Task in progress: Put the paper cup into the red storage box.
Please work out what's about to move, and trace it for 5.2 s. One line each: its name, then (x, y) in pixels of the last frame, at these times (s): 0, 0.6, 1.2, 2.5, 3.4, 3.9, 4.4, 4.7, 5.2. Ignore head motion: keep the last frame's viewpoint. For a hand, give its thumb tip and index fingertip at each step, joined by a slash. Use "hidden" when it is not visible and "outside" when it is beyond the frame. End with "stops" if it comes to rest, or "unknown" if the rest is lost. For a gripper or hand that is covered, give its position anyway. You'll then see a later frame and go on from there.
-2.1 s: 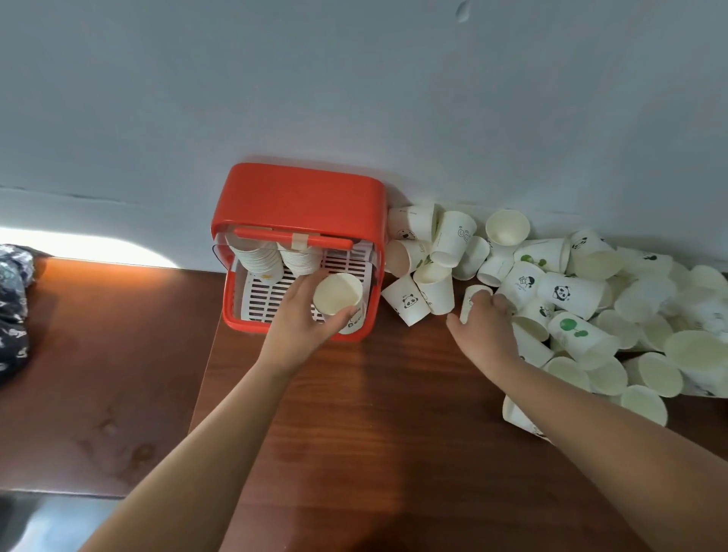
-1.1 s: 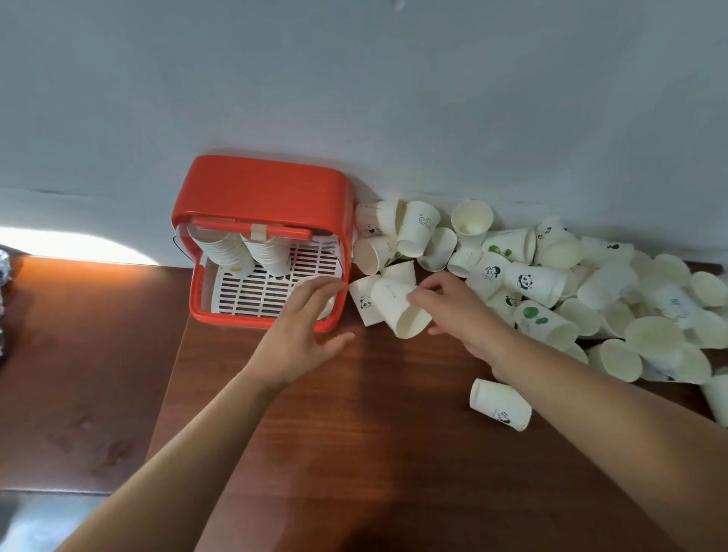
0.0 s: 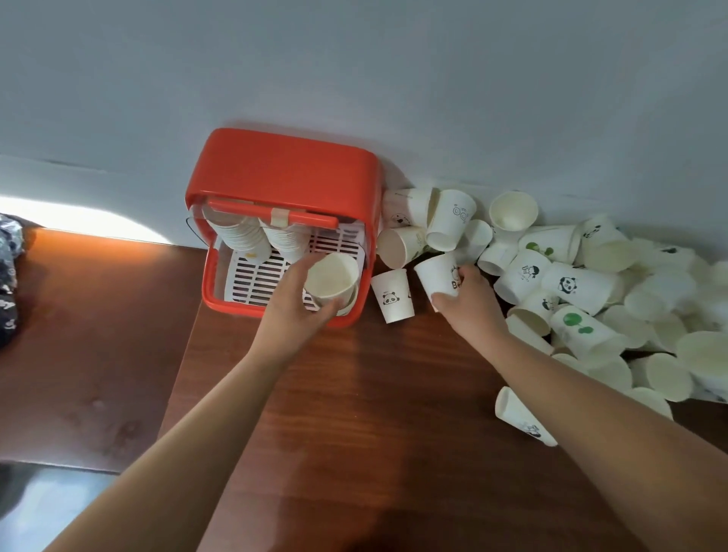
panda paper cup: (439, 279) (329, 283) (333, 286) hidden hidden hidden hidden hidden hidden
panda face paper cup: (392, 296) (392, 293) (392, 292) (332, 285) hidden hidden hidden hidden hidden
paper cup with green print: (400, 246) (400, 246) (400, 246) (417, 279) (360, 280) (313, 266) (329, 289) hidden hidden
paper cup with line drawing: (450, 219) (450, 219) (450, 219) (450, 219) (451, 206) (436, 254) (377, 285) (327, 287) (329, 286)
paper cup with black print: (408, 207) (408, 207) (408, 207) (408, 207) (408, 207) (408, 207) (408, 207) (408, 207) (474, 427)
left hand: (342, 299)/(326, 256) (333, 283)/(326, 256) (344, 313)/(322, 262) (345, 307)/(317, 261) (353, 268)/(361, 257) (324, 280)/(291, 252) (334, 309)/(316, 266) (335, 289)/(318, 246) (341, 310)/(319, 261)
right hand: (436, 297)/(453, 277) (337, 316)/(348, 278) (382, 295)/(407, 290) (438, 277)/(416, 258) (440, 215)/(472, 207) (436, 257)/(459, 212) (374, 303)/(397, 242) (335, 322)/(344, 252) (469, 420)/(498, 396)

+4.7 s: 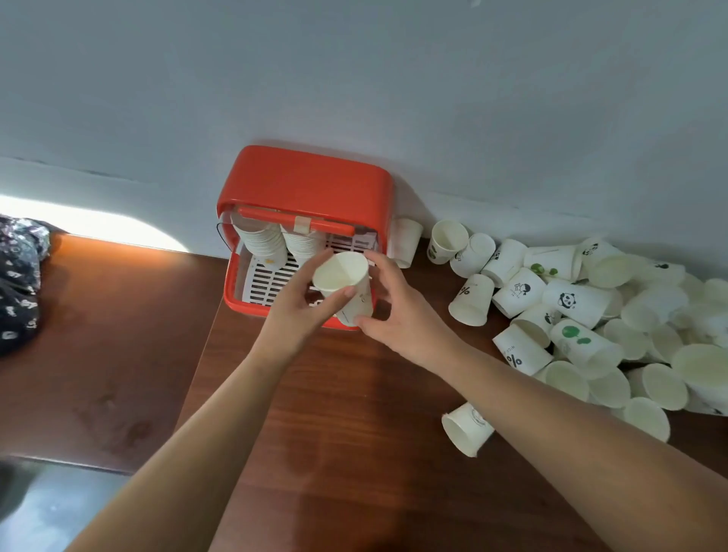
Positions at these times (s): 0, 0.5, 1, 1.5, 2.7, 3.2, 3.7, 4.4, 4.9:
paper cup with black print: (468, 428) (480, 440) (470, 427) (545, 408) (356, 281) (333, 284) hidden hidden hidden
panda paper cup: (536, 422) (536, 422) (536, 422) (512, 405) (413, 260) (368, 272) (348, 287) stops
paper cup with percent sign: (521, 349) (521, 349) (521, 349) (521, 349) (521, 349) (521, 349) (521, 349) (518, 343) (503, 337)
left hand: (353, 287)/(337, 250) (354, 311)/(335, 265) (427, 408)/(426, 367) (500, 402)/(485, 344) (354, 292)/(325, 241) (343, 311)/(325, 266) (336, 292)/(329, 265) (474, 316)/(463, 307) (477, 308)/(446, 285)
right hand: (352, 319)/(361, 255) (473, 420)/(500, 398) (458, 399)/(470, 392) (525, 382)/(533, 378) (414, 282)/(433, 226) (358, 293)/(379, 244) (341, 305)/(351, 260) (521, 356)/(535, 327) (514, 355)/(525, 328)

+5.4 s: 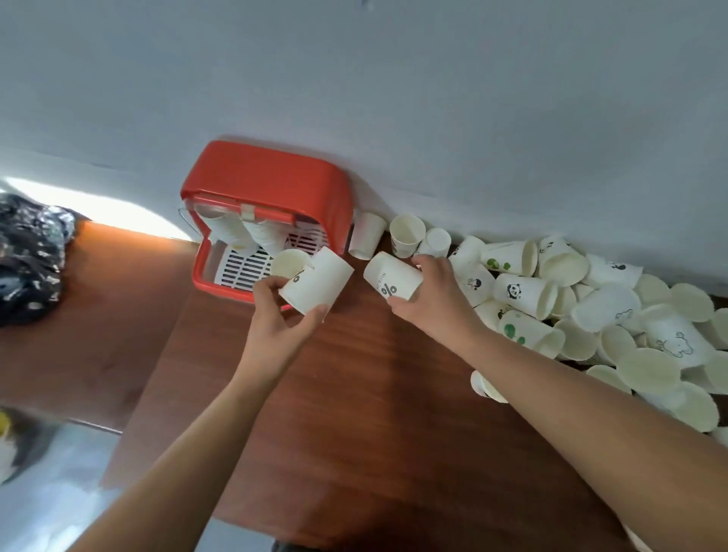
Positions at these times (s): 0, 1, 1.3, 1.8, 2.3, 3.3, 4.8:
white printed paper cup: (316, 281) (283, 279) hidden hidden hidden hidden hidden
paper cup with percent sign: (392, 277) (304, 261) (294, 276) (298, 258) (312, 241) hidden hidden
stack of paper cups: (297, 283) (297, 283) (295, 285) (295, 266) (308, 246) stops
white paper cup: (366, 236) (366, 236) (366, 236) (366, 236) (366, 236) (366, 225) (232, 261)
paper cup with green print: (406, 236) (406, 236) (406, 236) (406, 236) (406, 236) (405, 235) (321, 242)
left hand: (321, 307)/(289, 281) (282, 299)/(275, 247) (275, 290)/(282, 264) (270, 269)/(274, 248) (283, 265)/(288, 246) (370, 257)/(369, 238) (242, 267)/(207, 235)
right hand: (390, 301)/(412, 260) (288, 278)/(308, 235) (277, 297)/(289, 244) (276, 275)/(296, 251) (299, 262)/(312, 247) (402, 245)/(412, 228) (311, 256)/(322, 212)

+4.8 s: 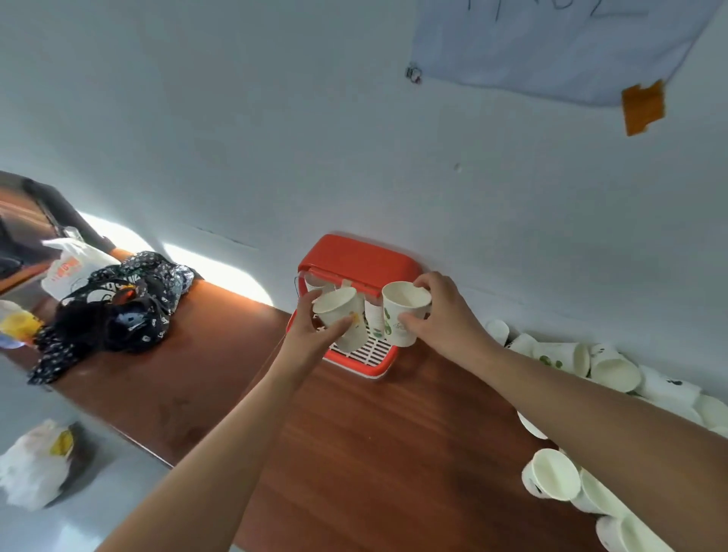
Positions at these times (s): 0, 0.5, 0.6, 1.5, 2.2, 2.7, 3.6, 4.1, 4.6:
white paper cup: (340, 315) (299, 310) (306, 311) (299, 317) hidden hidden hidden hidden hidden
paper cup with green print: (404, 312) (351, 310) (346, 312) (319, 320) (316, 329) stops
white paper cup: (552, 475) (552, 475) (552, 475) (552, 475) (552, 475) (554, 474) (558, 473) (538, 464) (396, 364)
white paper cup: (642, 534) (642, 534) (642, 534) (642, 534) (642, 534) (642, 534) (646, 540) (640, 528) (482, 373)
left hand: (352, 318)/(329, 294) (313, 323)/(298, 298) (318, 324)/(304, 296) (294, 304)/(302, 306) (301, 325)/(302, 311) (396, 398)/(397, 387) (574, 503)/(540, 453) (546, 493)/(526, 434) (405, 379)/(387, 337)
right hand: (402, 317)/(414, 288) (342, 310)/(354, 284) (337, 314)/(350, 287) (305, 325)/(322, 297) (322, 333)/(338, 320) (488, 415)/(507, 405) outside/(684, 549) (633, 543)/(664, 517) (480, 383)/(502, 349)

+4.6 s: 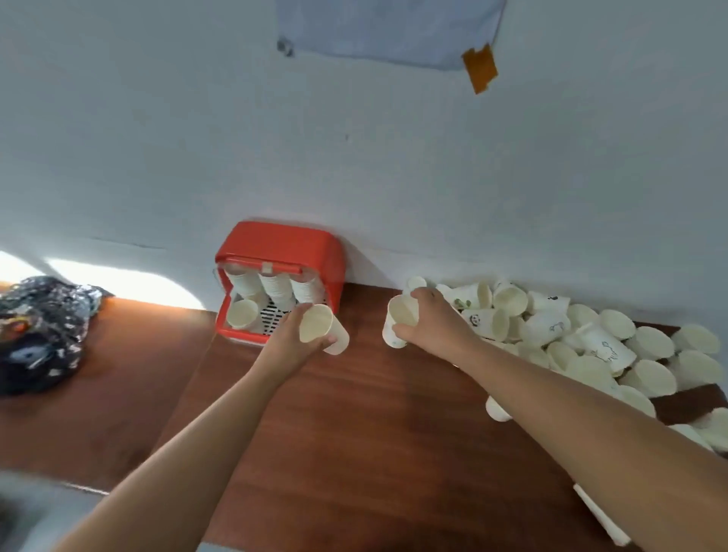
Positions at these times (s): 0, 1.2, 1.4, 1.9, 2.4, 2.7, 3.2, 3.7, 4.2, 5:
white paper cup: (323, 329) (238, 312) (233, 317) hidden hidden hidden hidden hidden hidden hidden
white paper cup: (399, 320) (238, 292) (227, 292) (245, 311) stops
white paper cup: (508, 395) (508, 395) (508, 395) (508, 395) (508, 395) (508, 395) (509, 398) (501, 398) (419, 382) (211, 310)
plain white paper cup: (603, 514) (603, 514) (603, 514) (603, 514) (603, 514) (603, 514) (603, 514) (578, 476) (501, 389) (273, 319)
left hand: (333, 340)/(312, 307) (240, 327)/(238, 294) (220, 313)/(234, 298) (231, 320)/(236, 300) (265, 358)/(262, 349) (382, 392)/(376, 384) (535, 426)/(498, 380) (526, 415)/(495, 382) (442, 402)/(413, 367) (218, 321)/(195, 295)
right hand: (397, 327)/(413, 296) (230, 303)/(246, 274) (216, 300)/(234, 273) (237, 325)/(245, 297) (352, 353)/(371, 338) (495, 391)/(510, 377) (614, 491)/(636, 467) (588, 496)/(601, 469) (511, 411)/(505, 361) (265, 334)/(273, 300)

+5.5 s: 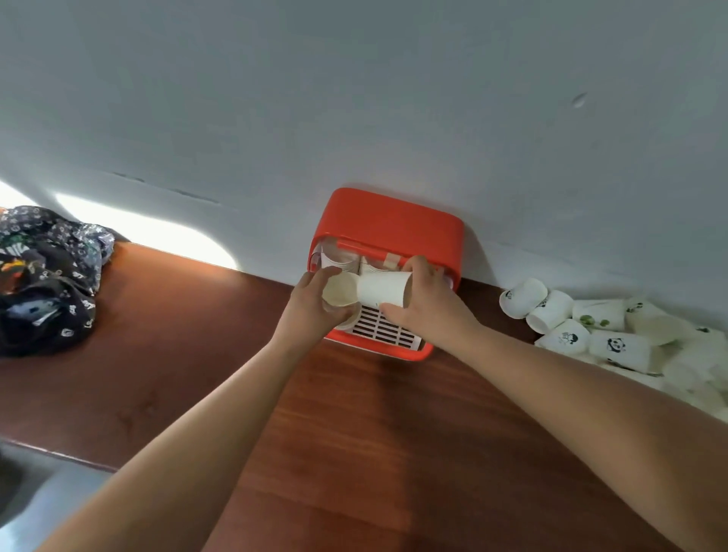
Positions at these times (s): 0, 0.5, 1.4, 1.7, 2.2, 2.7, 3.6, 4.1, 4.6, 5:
plain white paper cup: (383, 289) (390, 271) (346, 304) (343, 305) (333, 303) (326, 305) (326, 305) (326, 305) (326, 305) hidden
panda paper cup: (563, 339) (563, 339) (563, 339) (563, 339) (563, 339) (563, 339) (567, 337) (552, 334) (490, 339) (378, 314)
paper cup with green leaves: (631, 389) (631, 389) (631, 389) (631, 389) (631, 389) (631, 389) (628, 377) (626, 363) (533, 355) (433, 320)
left hand: (360, 308)/(339, 269) (358, 311)/(344, 273) (320, 285)/(332, 290) (331, 309)/(331, 288) (320, 305)/(314, 289) (464, 367)/(462, 363) (576, 353)/(553, 335) (568, 346)/(535, 330) (503, 354)/(482, 313) (388, 318)/(366, 287)
right hand: (384, 307)/(406, 270) (380, 285)/(411, 239) (337, 328)/(350, 275) (345, 321)/(352, 282) (337, 328)/(353, 296) (564, 375)/(576, 356) (636, 395)/(648, 358) (635, 376)/(645, 340) (540, 363)/(534, 314) (436, 329)/(440, 287)

